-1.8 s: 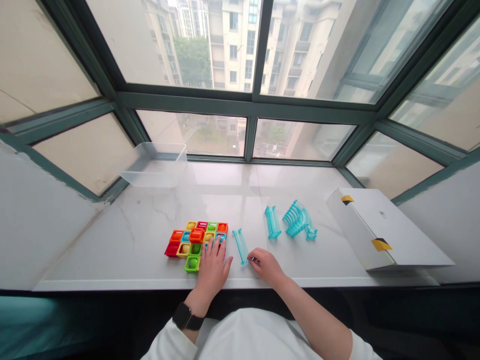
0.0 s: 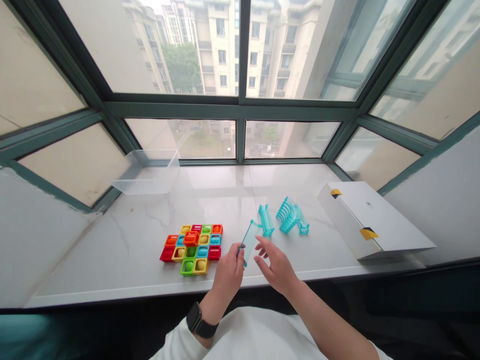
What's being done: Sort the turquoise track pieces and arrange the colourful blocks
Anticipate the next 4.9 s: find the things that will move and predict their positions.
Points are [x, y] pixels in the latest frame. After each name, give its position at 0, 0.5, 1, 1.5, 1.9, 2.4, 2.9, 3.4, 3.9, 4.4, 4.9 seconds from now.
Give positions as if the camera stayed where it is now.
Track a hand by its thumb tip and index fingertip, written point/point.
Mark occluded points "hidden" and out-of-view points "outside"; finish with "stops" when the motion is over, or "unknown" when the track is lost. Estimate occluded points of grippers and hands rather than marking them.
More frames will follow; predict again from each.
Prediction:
straight turquoise track piece: [251, 242] [258, 230] [269, 219] stops
left hand: [242, 250]/[246, 249] [253, 246]/[256, 242] [267, 236]/[268, 236] [266, 227]/[266, 228] [265, 226]/[266, 228] [265, 227]/[266, 228] [264, 232]/[266, 228] [264, 230]/[266, 228] [264, 231]/[265, 229] [263, 231]/[265, 228] [215, 228]/[215, 227]
right hand: [257, 256]/[255, 238] [265, 251]/[261, 247] [276, 236]/[271, 231] [275, 228]/[270, 222] [274, 228]/[269, 221] [274, 228]/[269, 221] [274, 229]/[269, 221] [275, 229]/[270, 220] [275, 230]/[271, 220] [275, 230]/[271, 221] [278, 249]/[274, 246]

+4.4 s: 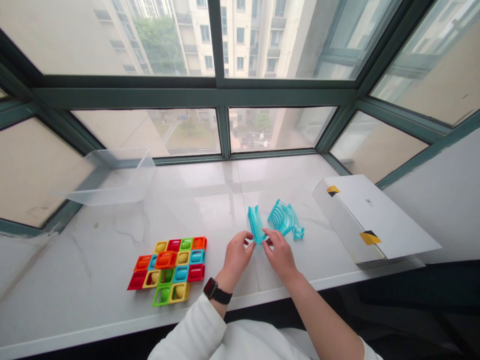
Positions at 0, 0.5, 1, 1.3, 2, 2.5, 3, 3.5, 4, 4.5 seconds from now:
multicoloured block assembly: [168, 268] [168, 268] [168, 268] [171, 268] [208, 268] stops
orange cube block: [166, 260] [166, 260] [166, 260] [170, 258] [209, 256] [211, 259] [219, 266] [221, 264] [236, 256] [254, 267]
red cube block: [196, 273] [196, 273] [196, 273] [198, 271] [233, 272] stops
left hand: [253, 243]/[254, 239] [192, 249]/[193, 245] [154, 262]/[149, 255] [158, 259]/[156, 250] [200, 257]/[200, 248] [203, 259]/[210, 248] [212, 260]/[220, 254] [220, 274]/[221, 253] [222, 267]/[224, 261] [221, 266]/[224, 262]
right hand: [266, 241]/[262, 230] [270, 262]/[265, 259] [261, 254]/[256, 245] [261, 255]/[257, 245] [235, 279]/[233, 262] [237, 275]/[232, 259] [236, 278]/[235, 257] [228, 276]/[222, 252] [237, 268]/[241, 251] [248, 262]/[247, 253]

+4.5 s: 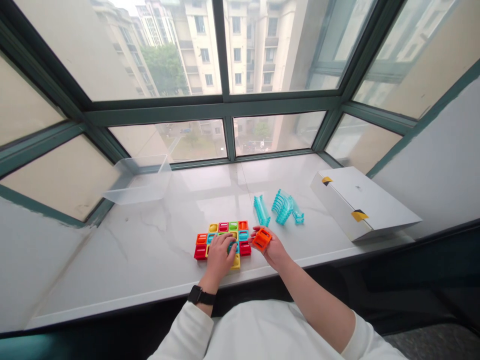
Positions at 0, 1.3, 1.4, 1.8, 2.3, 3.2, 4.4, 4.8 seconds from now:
orange cube block: [262, 240] [271, 237] [281, 235] [290, 232] stops
left hand: [234, 244]/[237, 241] [247, 239]/[247, 233] [241, 238]/[242, 232] [234, 240]/[235, 233] [234, 240]/[235, 236] [234, 241]/[236, 236] [237, 243]/[244, 237] [237, 243]/[243, 238]
right hand: [257, 233]/[256, 229] [269, 245]/[272, 229] [277, 242]/[282, 228] [288, 237]/[292, 227] [286, 237]/[290, 226] [285, 238]/[290, 226] [251, 253]/[245, 248] [254, 255]/[250, 250]

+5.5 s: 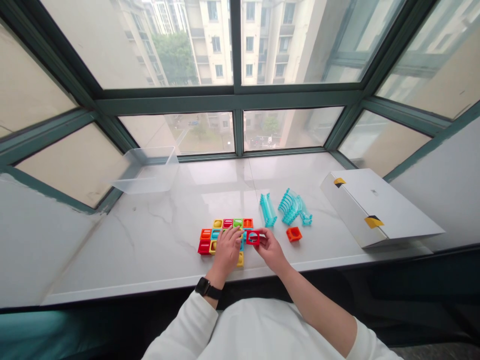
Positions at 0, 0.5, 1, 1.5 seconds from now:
red cube block: [253, 238] [242, 239] [244, 239] [245, 236]
right hand: [253, 243]/[256, 233] [248, 249]/[244, 231] [248, 249]/[244, 236] [251, 237]/[249, 227]

